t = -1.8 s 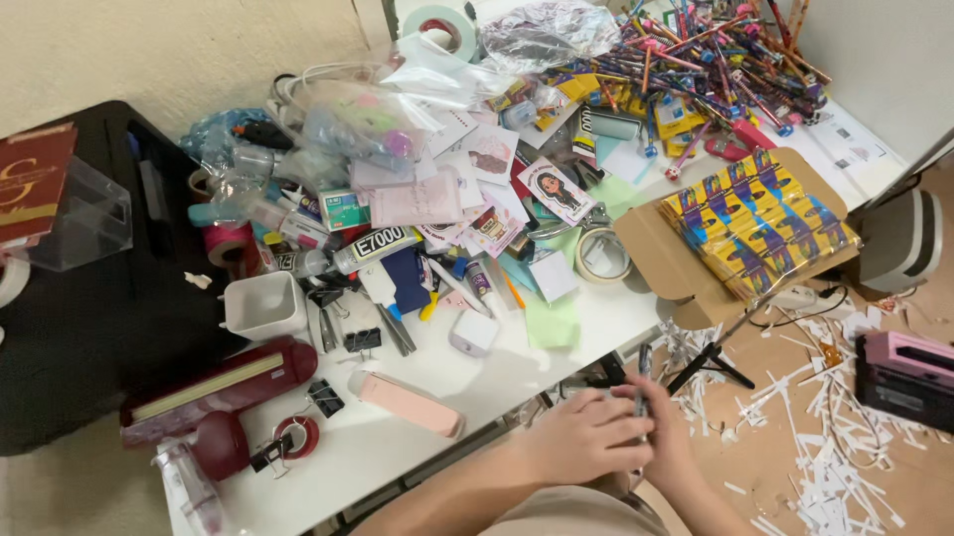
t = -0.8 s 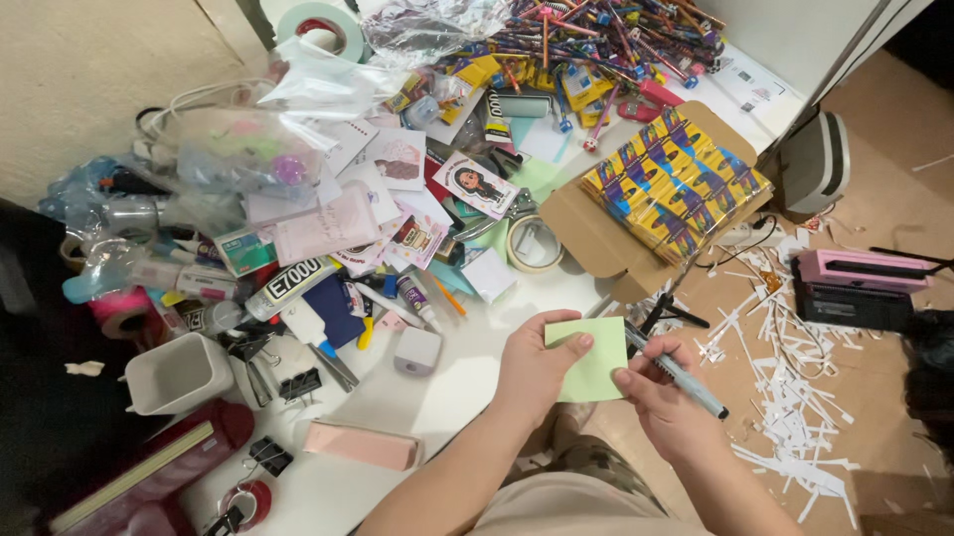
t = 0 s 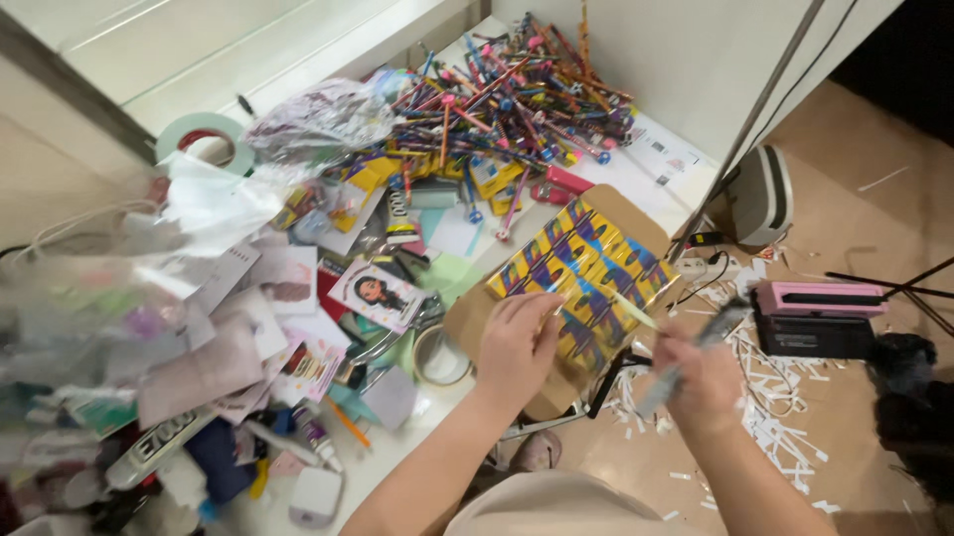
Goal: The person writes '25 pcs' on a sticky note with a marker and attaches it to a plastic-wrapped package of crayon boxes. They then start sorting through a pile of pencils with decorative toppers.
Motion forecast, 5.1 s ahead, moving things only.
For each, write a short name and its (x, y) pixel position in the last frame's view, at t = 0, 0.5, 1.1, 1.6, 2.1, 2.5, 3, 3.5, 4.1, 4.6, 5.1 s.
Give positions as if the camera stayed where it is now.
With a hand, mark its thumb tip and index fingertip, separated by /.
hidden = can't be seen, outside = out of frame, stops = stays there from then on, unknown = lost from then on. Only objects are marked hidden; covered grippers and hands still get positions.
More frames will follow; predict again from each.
gray whiteboard marker: (693, 354) (721, 365) (627, 382) (700, 387) (774, 321) (650, 313) (640, 307) (654, 304) (646, 307) (657, 294) (655, 295)
light green sticky note: (634, 310) (593, 293) (588, 285) stops
left hand: (557, 326)/(566, 311) (590, 340)/(593, 310) (608, 396)/(604, 397) (639, 403)/(630, 411) (618, 398)/(603, 356) (612, 358)/(605, 354) stops
right hand: (656, 357)/(658, 346) (700, 356)/(687, 331) (623, 377)/(612, 356) (645, 404)/(642, 401) (722, 326)/(744, 296) (605, 320)/(616, 306) (600, 316)/(610, 309) (612, 313)/(620, 309) (605, 309)/(617, 307) (615, 302)/(623, 298) (612, 301)/(621, 300)

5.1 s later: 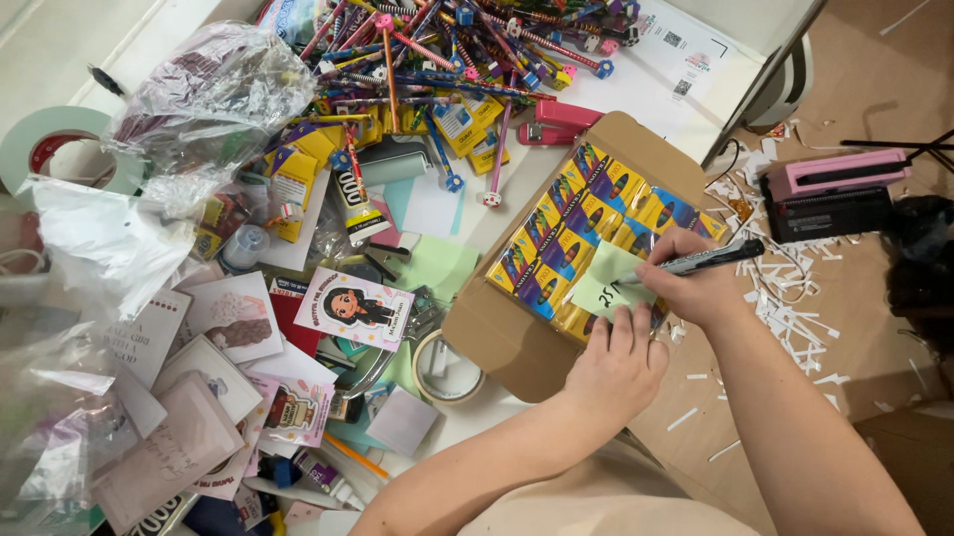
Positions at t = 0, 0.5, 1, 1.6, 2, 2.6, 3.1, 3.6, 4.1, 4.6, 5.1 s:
gray whiteboard marker: (695, 262) (695, 259) (703, 253) (758, 271) (696, 300) (709, 298) (768, 316) (747, 324) (698, 301) (769, 387) (726, 477)
left hand: (651, 361)/(645, 355) (652, 359)/(645, 353) (653, 360)/(646, 353) (650, 358)/(646, 362) (652, 364)/(645, 369) (651, 366)/(645, 369) (653, 395)/(635, 367) (647, 386)/(633, 372) (645, 384)/(635, 370) (642, 400)/(611, 393) (635, 469)/(611, 461)
right hand: (639, 274)/(651, 272) (639, 269)/(652, 266) (648, 263)/(662, 262) (709, 271)/(709, 273) (644, 312)/(649, 295) (654, 312)/(667, 309) (714, 310)/(712, 298) (684, 346)/(696, 316) (653, 317)/(657, 298) (703, 409)/(706, 379) (655, 502)/(655, 480)

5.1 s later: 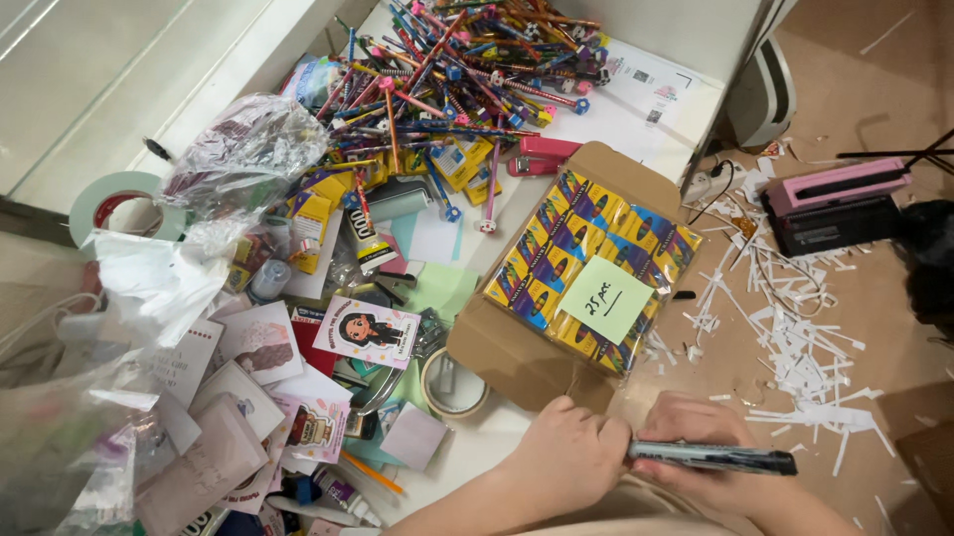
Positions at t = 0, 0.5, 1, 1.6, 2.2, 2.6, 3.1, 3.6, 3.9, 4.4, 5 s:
gray whiteboard marker: (707, 456) (648, 432) outside (684, 303) (675, 300) (676, 297) (680, 289) (677, 292) (682, 284) (677, 284) (676, 276)
light green sticky note: (605, 298) (605, 298) (605, 298) (595, 277) stops
left hand: (629, 460)/(606, 454) (597, 457)/(572, 445) (633, 469)/(605, 438) (628, 388)/(611, 352) stops
right hand: (635, 476)/(638, 459) (601, 460)/(596, 439) (950, 402)/outside (636, 318)/(645, 302) (631, 317)/(636, 302) (635, 315)/(639, 300) (635, 303)/(637, 291) (637, 306)/(637, 295) (639, 300)/(640, 288) (633, 299)/(638, 289) (634, 292)/(638, 283)

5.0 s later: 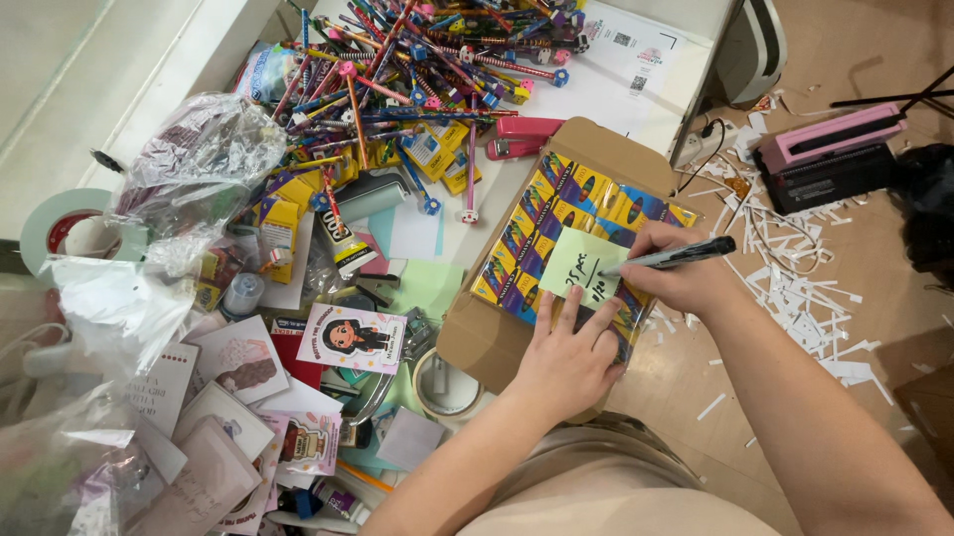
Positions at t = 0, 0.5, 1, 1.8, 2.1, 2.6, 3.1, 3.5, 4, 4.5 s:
gray whiteboard marker: (671, 258) (680, 252) (683, 250) (684, 249) (681, 269) (742, 286) (693, 427) (660, 453) (513, 444) (493, 487)
light green sticky note: (584, 270) (585, 269) (585, 270) (586, 270) (586, 269) (586, 273) (584, 277) (584, 277) (588, 287) (696, 301)
left hand: (627, 376)/(605, 347) (627, 376)/(605, 350) (627, 376)/(603, 350) (627, 375)/(605, 352) (626, 376)/(604, 348) (623, 374)/(602, 348) (624, 442)/(601, 421) (615, 473)/(584, 454) (503, 470)/(486, 452) (462, 475)/(434, 450)
right hand: (627, 277)/(630, 268) (632, 273)/(637, 262) (634, 271)/(640, 263) (635, 266)/(640, 256) (633, 292)/(638, 279) (680, 300)/(686, 297) (632, 448)/(636, 433) (607, 494)/(612, 464) (603, 309)/(612, 275) (698, 330)/(731, 335)

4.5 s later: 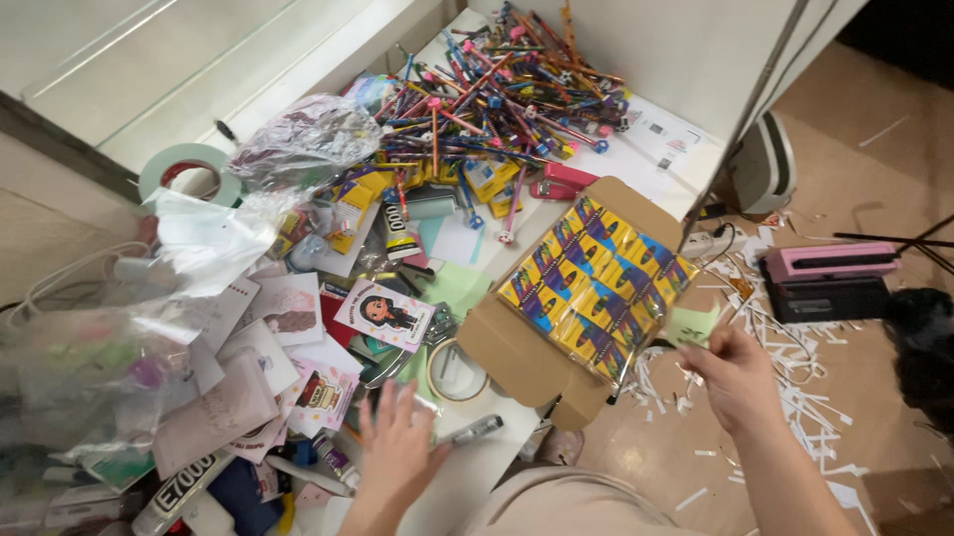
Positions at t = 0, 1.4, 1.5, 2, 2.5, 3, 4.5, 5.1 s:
light green sticky note: (690, 326) (615, 390) (609, 388) (614, 391) (663, 426) (638, 450) (604, 462) (605, 467)
plastic-wrapped package of crayon boxes: (596, 286) (606, 291) (606, 291) (601, 301) (597, 263) (563, 308) (594, 335) (579, 314)
left hand: (455, 452)/(434, 425) (649, 245)/(633, 229) (653, 245)/(640, 233) (656, 276)/(630, 237) (594, 302)/(600, 307) (536, 369)/(555, 359) (626, 266)/(615, 269) (544, 404)/(545, 401)
right hand: (688, 356)/(716, 363) (629, 396)/(628, 400) (624, 399)/(628, 405) (637, 398)/(627, 402) (686, 431)/(666, 421) (662, 456)/(645, 448) (623, 464)/(603, 451) (628, 470)/(612, 462)

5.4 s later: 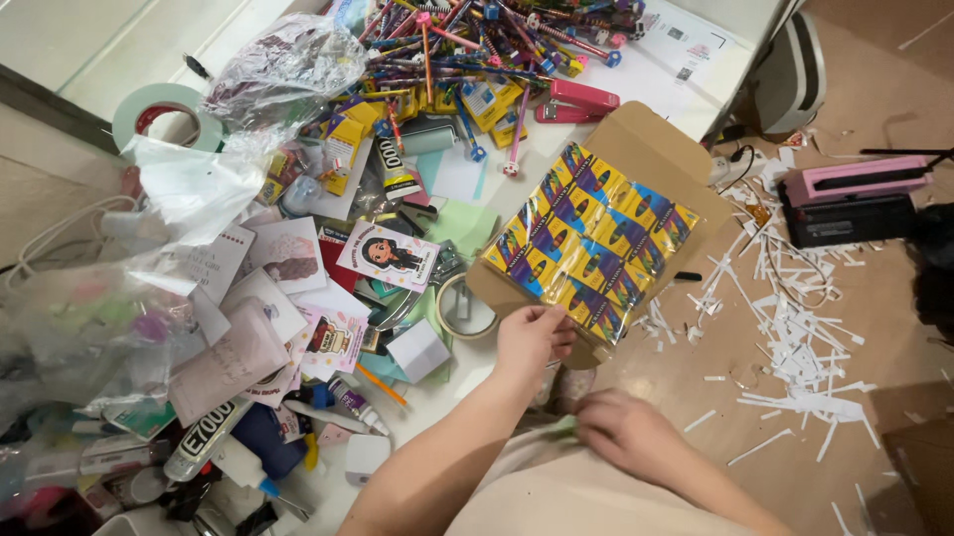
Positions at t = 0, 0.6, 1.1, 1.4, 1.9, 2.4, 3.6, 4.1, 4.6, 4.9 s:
light green sticky note: (565, 427) hidden hidden hidden hidden (584, 436) (680, 405) (678, 407) (688, 403) (663, 324)
plastic-wrapped package of crayon boxes: (590, 243) (588, 236) (593, 246) (601, 247) (616, 227) stops
left hand: (562, 313)/(561, 324) (631, 324)/(630, 327) (648, 338)/(652, 337) (663, 388)/(665, 387) (565, 443)/(573, 405) (504, 465)/(511, 454) (648, 363)/(651, 354) (630, 357)/(632, 348) (629, 365)/(630, 358) (640, 365)/(636, 360)
right hand: (581, 437)/(577, 432) (481, 427)/(477, 424) (564, 408)/(553, 378) (544, 378)/(553, 368) (567, 454)/(553, 432) (605, 443)/(597, 434) (704, 421)/(704, 422) (706, 428)/(707, 417) (713, 426)/(715, 418) (675, 346)/(678, 350)

